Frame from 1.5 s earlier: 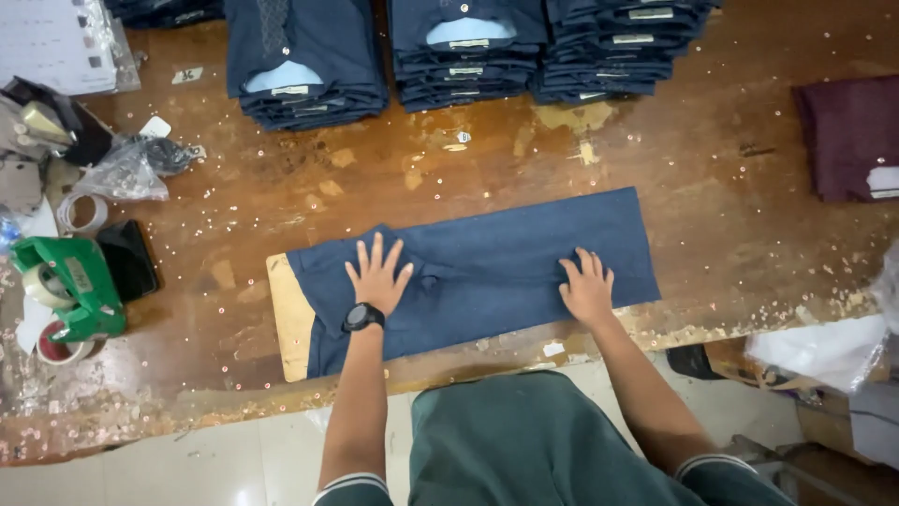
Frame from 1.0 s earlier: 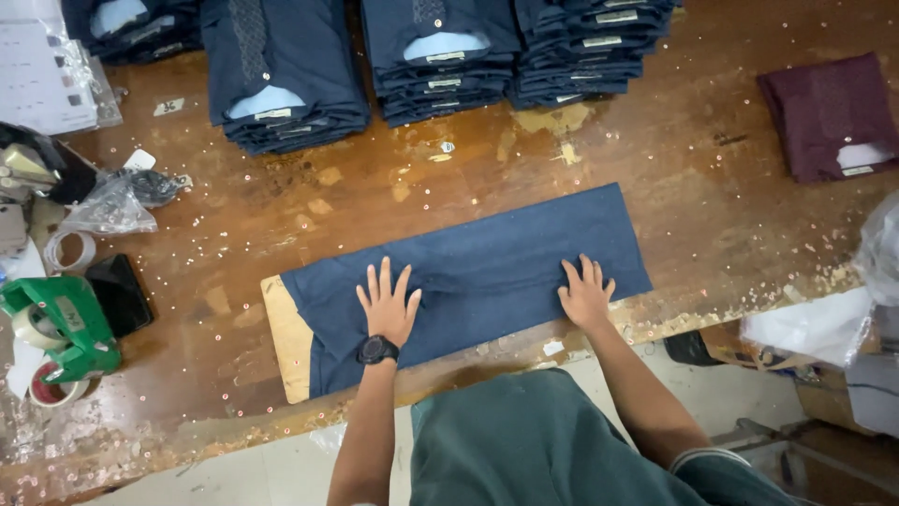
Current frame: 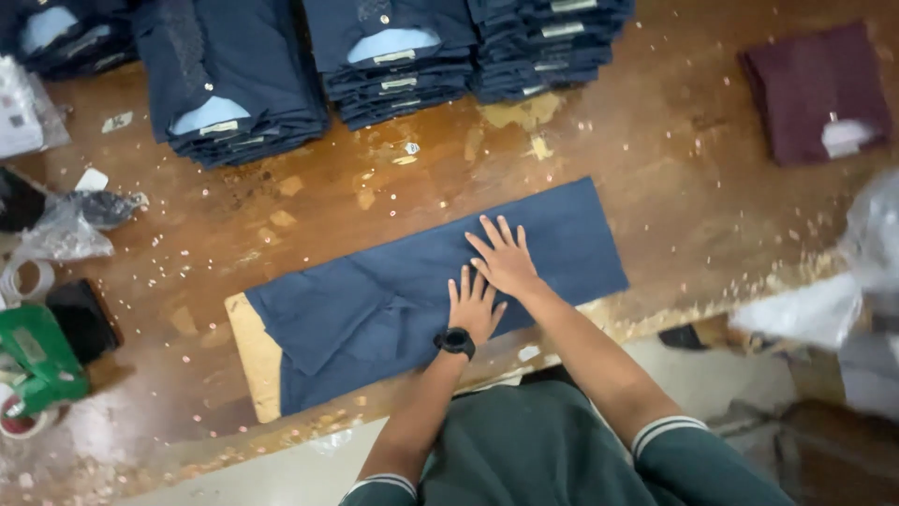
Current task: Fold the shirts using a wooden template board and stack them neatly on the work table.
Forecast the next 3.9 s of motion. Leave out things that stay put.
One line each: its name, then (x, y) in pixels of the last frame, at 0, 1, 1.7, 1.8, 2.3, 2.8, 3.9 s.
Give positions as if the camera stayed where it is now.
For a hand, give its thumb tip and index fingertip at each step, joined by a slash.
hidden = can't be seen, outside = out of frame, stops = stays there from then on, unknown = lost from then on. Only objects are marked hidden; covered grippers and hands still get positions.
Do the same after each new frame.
navy shirt with patterned stripe: (438, 292) (438, 292) (409, 311) (405, 317) (397, 318) stops
left hand: (505, 304)/(496, 280) (626, 299)/(615, 263) (517, 311)/(530, 319) (498, 322)/(496, 320) (482, 343)/(464, 349) (461, 283)/(447, 280) (484, 304)/(472, 290)
right hand: (474, 261)/(468, 237) (578, 207)/(570, 190) (496, 218)/(490, 212) (479, 235)/(469, 219) (531, 267)/(508, 271) (480, 270)/(474, 265) (568, 143)/(571, 132)

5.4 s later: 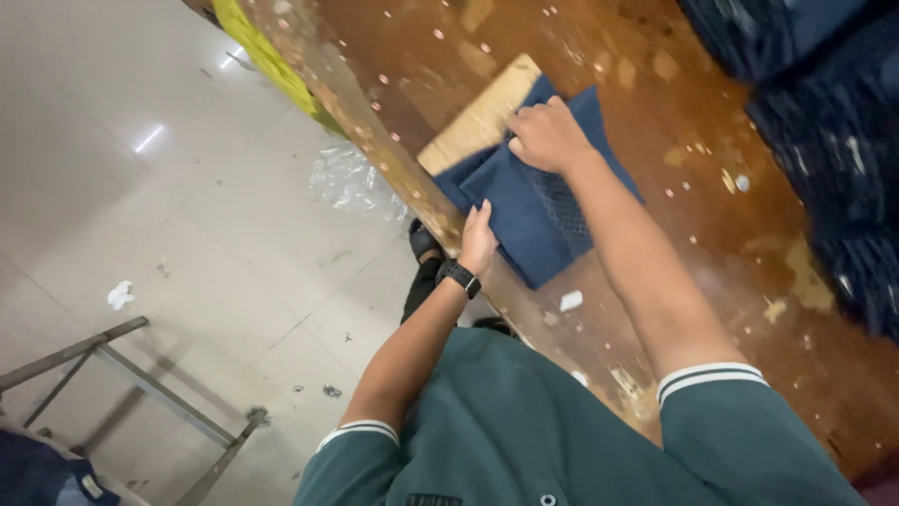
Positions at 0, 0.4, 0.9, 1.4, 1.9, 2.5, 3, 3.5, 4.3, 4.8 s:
navy shirt with patterned stripe: (541, 190) (531, 171) (539, 87) (514, 141) (511, 134) (513, 136) (516, 130) (523, 133) (521, 134) (513, 134)
wooden template board: (478, 119) (478, 119) (544, 101) (531, 234) (534, 230) (534, 230) (534, 230) (542, 244) (582, 286) (715, 330)
left hand: (491, 188)/(478, 197) (453, 192)/(444, 194) (447, 159)/(433, 159) (451, 240)/(456, 214) (463, 211)/(455, 205) (462, 207)/(456, 202) (443, 183)/(431, 168) (506, 116)/(510, 83) (527, 201)/(534, 172) (491, 237)/(499, 209)
right hand: (516, 140)/(519, 134) (549, 89)/(565, 66) (619, 85)/(625, 55) (607, 202)/(601, 179) (594, 182)/(600, 173) (595, 181)/(601, 175) (604, 217)/(608, 214) (548, 248)/(545, 251) (554, 325)/(567, 296) (674, 331)/(702, 318)

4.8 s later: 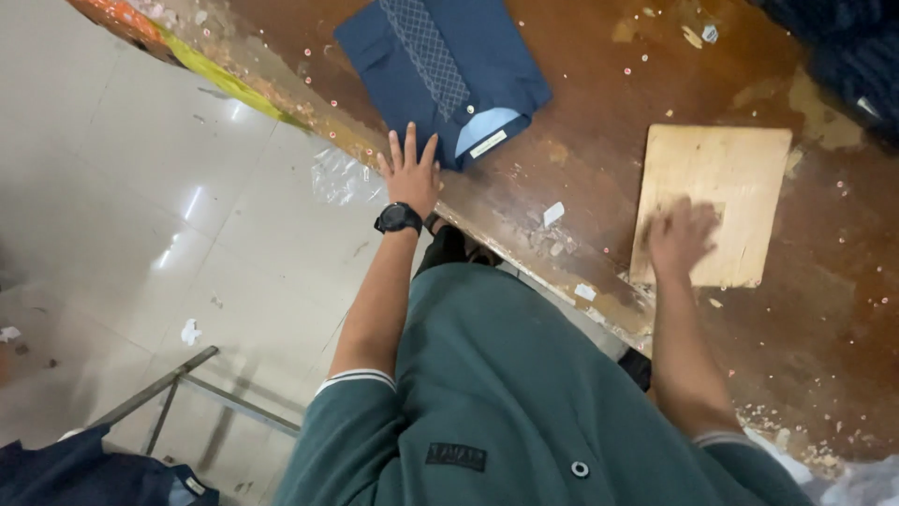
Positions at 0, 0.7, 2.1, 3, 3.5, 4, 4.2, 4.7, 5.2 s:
navy shirt with patterned stripe: (442, 70) (442, 70) (520, 110) (591, 186) (744, 52) outside outside outside outside
wooden template board: (712, 205) (719, 155) stops
left hand: (437, 167)/(435, 137) (396, 124)/(372, 118) (460, 91)/(455, 84) (564, 165)/(564, 137) outside outside outside (663, 22)/outside (545, 163)/(556, 136)
right hand: (660, 215)/(687, 193) (538, 121)/(553, 99) (550, 130)/(562, 130) (633, 214)/(641, 199) (843, 70)/(861, 50) outside outside (686, 97)/(705, 90) (574, 151)/(582, 132)

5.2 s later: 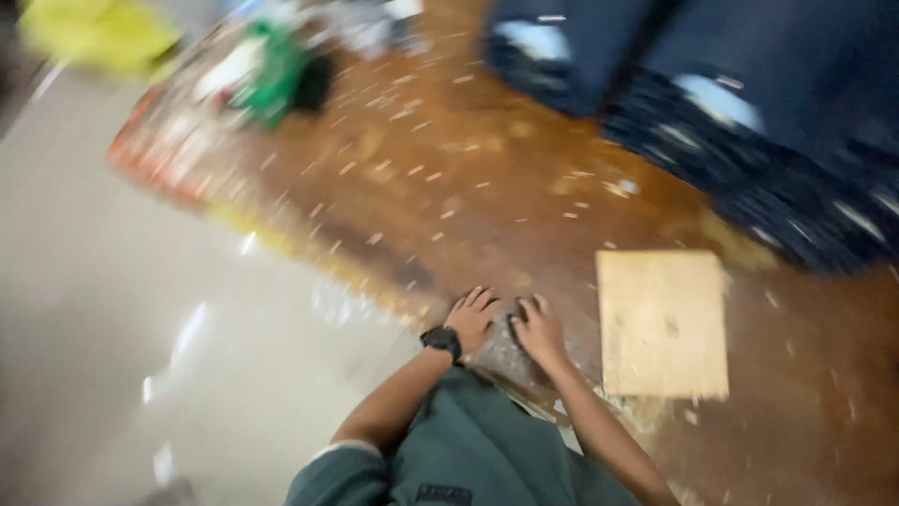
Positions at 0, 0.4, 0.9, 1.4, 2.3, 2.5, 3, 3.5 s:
navy shirt with patterned stripe: hidden outside outside outside outside outside outside (182, 422)
left hand: (493, 326)/(500, 304) (381, 430)/(366, 411) outside outside outside outside outside (1, 440)/outside
right hand: (515, 317)/(521, 300) (431, 381)/(425, 365) (269, 504)/(265, 491) outside outside outside (215, 414)/(215, 405) (350, 391)/(335, 388)

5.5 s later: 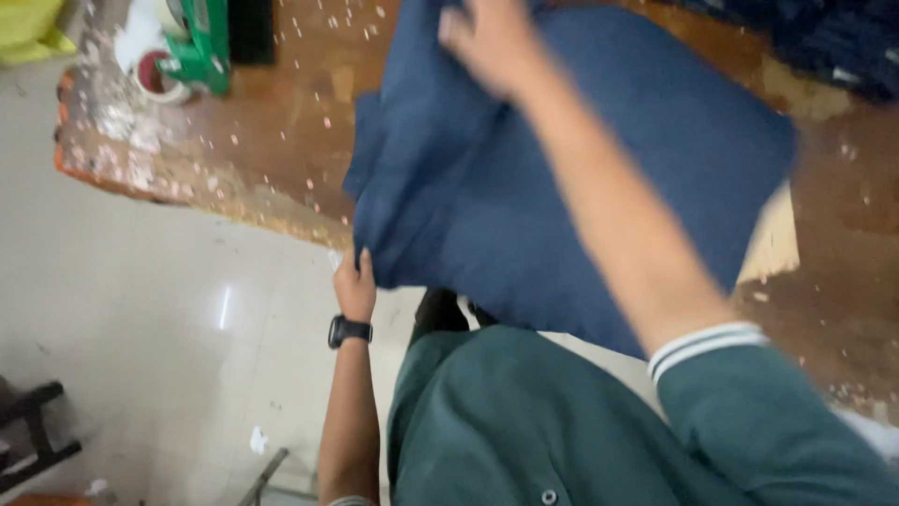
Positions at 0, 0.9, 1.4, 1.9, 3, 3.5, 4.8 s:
wooden template board: (771, 239) (771, 239) (771, 239) (771, 239) (789, 153) (446, 199) (407, 140)
left hand: (364, 252)/(363, 256) (444, 129)/(438, 98) (455, 127)/(453, 96) (464, 160)/(455, 129) (349, 160)/(336, 153) (305, 172)/(312, 168) (344, 269)/(336, 255)
right hand: (434, 64)/(431, 6) (633, 224)/(665, 211) (661, 227)/(695, 219) (753, 254)/(780, 243) (827, 205)/(831, 220) (478, 173)/(490, 157) (589, 345)/(568, 327)

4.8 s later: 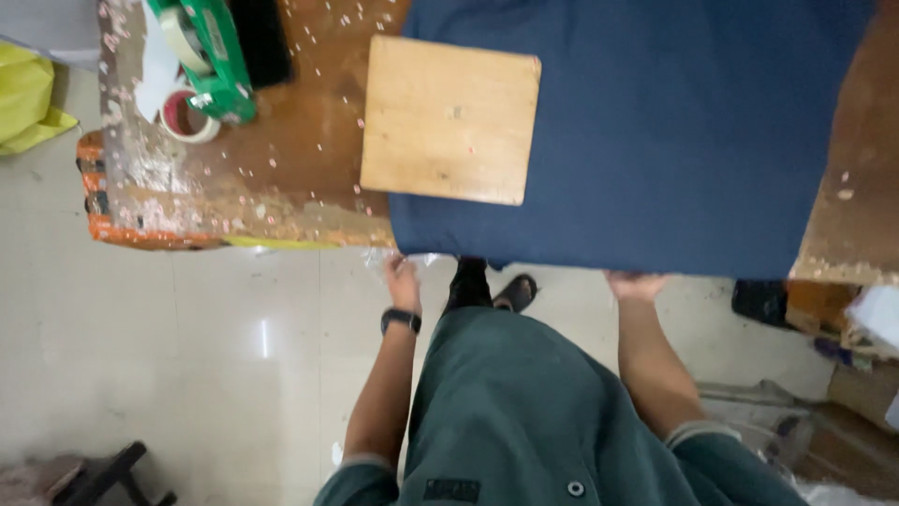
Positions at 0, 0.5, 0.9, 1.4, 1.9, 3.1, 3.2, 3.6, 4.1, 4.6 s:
navy shirt with patterned stripe: (618, 134) (613, 168) (632, 103) (625, 82) stops
left hand: (410, 256)/(397, 244) (440, 280)/(431, 275) (444, 102)/(423, 83) (548, 174)/(561, 145) (565, 145)/(567, 114) (578, 138)/(581, 106) (579, 137)/(580, 104) (613, 154)/(613, 122) (611, 149)/(610, 122) outside
right hand: (682, 271)/(650, 260) (770, 300)/(759, 293) (856, 210)/(827, 200) (662, 204)/(679, 189) (764, 149)/(779, 128) (712, 178)/(723, 151) (774, 173)/(796, 148) (734, 149)/(757, 115) (744, 146)/(768, 117) (780, 42)/(805, 11)

